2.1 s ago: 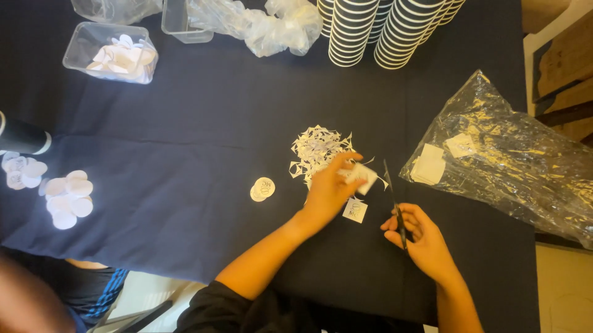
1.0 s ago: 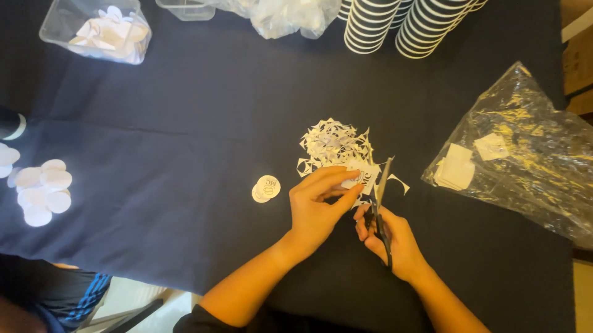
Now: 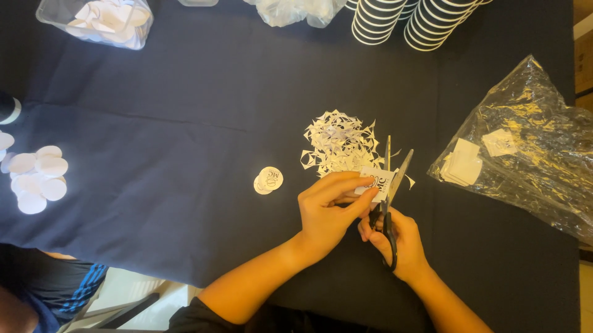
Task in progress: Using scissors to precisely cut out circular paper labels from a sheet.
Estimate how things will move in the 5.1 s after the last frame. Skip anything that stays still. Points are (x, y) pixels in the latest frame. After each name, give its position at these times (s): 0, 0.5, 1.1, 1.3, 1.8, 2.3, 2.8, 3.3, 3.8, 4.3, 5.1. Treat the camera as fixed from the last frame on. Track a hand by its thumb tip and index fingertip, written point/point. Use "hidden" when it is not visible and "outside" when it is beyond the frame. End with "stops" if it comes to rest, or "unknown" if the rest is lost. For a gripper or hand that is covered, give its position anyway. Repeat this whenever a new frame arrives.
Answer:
left hand: (374, 192)/(370, 180) (372, 189)/(368, 177) (368, 185)/(366, 173) (367, 183)/(356, 161) (368, 186)/(363, 163) (367, 183)/(361, 163) (367, 186)/(364, 170) (364, 180)/(366, 167) (359, 175)/(355, 169) (368, 184)/(363, 178) (364, 182)/(359, 174)
right hand: (373, 233)/(362, 217) (367, 226)/(364, 218) (369, 223)/(370, 221) (370, 224)/(372, 221) (374, 223)/(373, 220) (376, 222)/(381, 228) (379, 223)/(376, 221) (377, 222)/(382, 229) (372, 222)/(369, 222) (369, 223)/(365, 221) (368, 222)/(374, 232)

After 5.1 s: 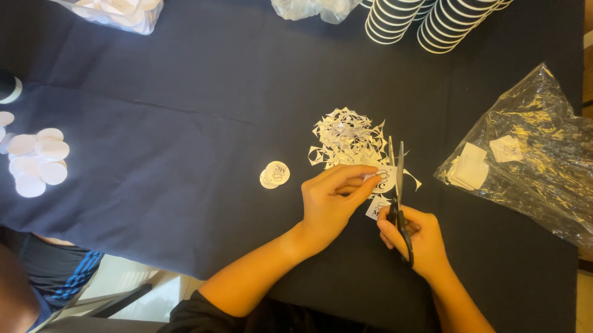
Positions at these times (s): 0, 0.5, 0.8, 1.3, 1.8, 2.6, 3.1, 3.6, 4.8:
left hand: (377, 180)/(373, 173) (379, 183)/(374, 160) (382, 186)/(377, 164) (381, 186)/(377, 163) (376, 176)/(380, 163) (374, 175)/(372, 156) (376, 178)/(377, 166) stops

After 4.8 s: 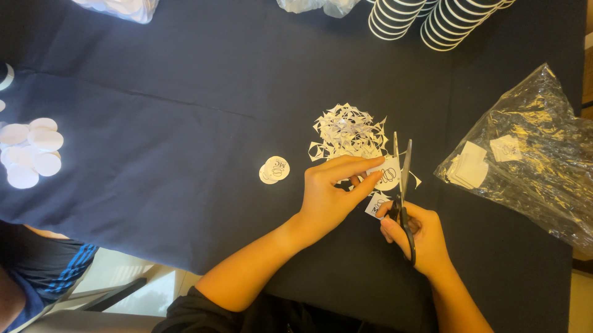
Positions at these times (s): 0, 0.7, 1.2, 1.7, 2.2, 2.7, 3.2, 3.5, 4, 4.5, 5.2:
left hand: (378, 173)/(383, 161) (377, 172)/(381, 161) (378, 173)/(382, 161) (378, 173)/(381, 161) (378, 172)/(375, 157) (376, 171)/(379, 158) (377, 171)/(373, 176) (381, 176)/(381, 164) (385, 182)/(383, 168) (384, 182)/(381, 167) (382, 179)/(380, 162)

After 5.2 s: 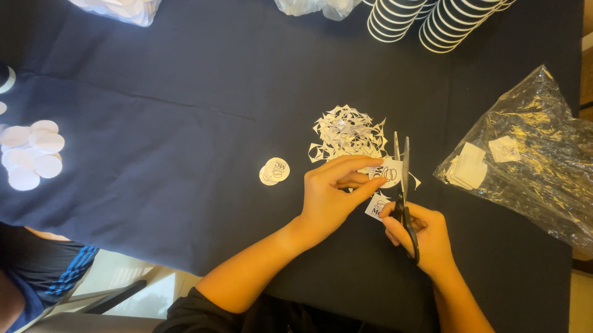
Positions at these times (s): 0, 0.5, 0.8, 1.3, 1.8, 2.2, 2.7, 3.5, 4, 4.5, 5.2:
left hand: (381, 180)/(379, 163) (379, 178)/(377, 155) (381, 179)/(379, 155) (378, 175)/(374, 157) (378, 174)/(379, 161) (377, 172)/(379, 159) (377, 174)/(376, 159) (375, 172)/(375, 157) (380, 178)/(381, 163) (378, 175)/(382, 163) (373, 170)/(374, 155)
right hand: (383, 219)/(383, 220) (383, 219)/(385, 221) (383, 218)/(387, 225) (384, 219)/(391, 230) (385, 218)/(391, 230) (384, 217)/(389, 229) (379, 214)/(382, 222) (376, 215)/(382, 225) (384, 217)/(378, 217) (384, 218)/(380, 218) (380, 219)/(383, 223)

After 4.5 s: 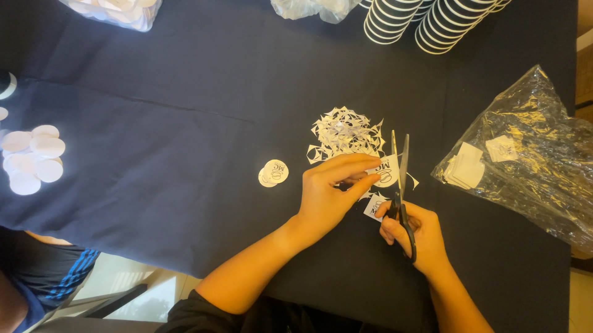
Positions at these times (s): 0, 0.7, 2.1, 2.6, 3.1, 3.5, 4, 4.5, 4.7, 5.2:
left hand: (376, 175)/(379, 163) (371, 171)/(371, 155) (375, 176)/(379, 162) (370, 170)/(369, 149) (375, 175)/(377, 160) stops

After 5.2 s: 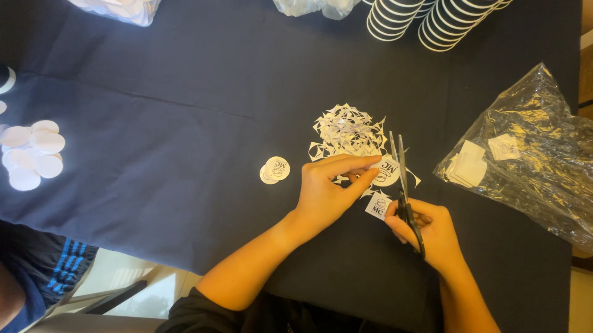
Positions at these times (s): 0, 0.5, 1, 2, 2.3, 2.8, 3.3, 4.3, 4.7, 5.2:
left hand: (375, 170)/(377, 154) (373, 168)/(375, 155) (376, 170)/(378, 165) stops

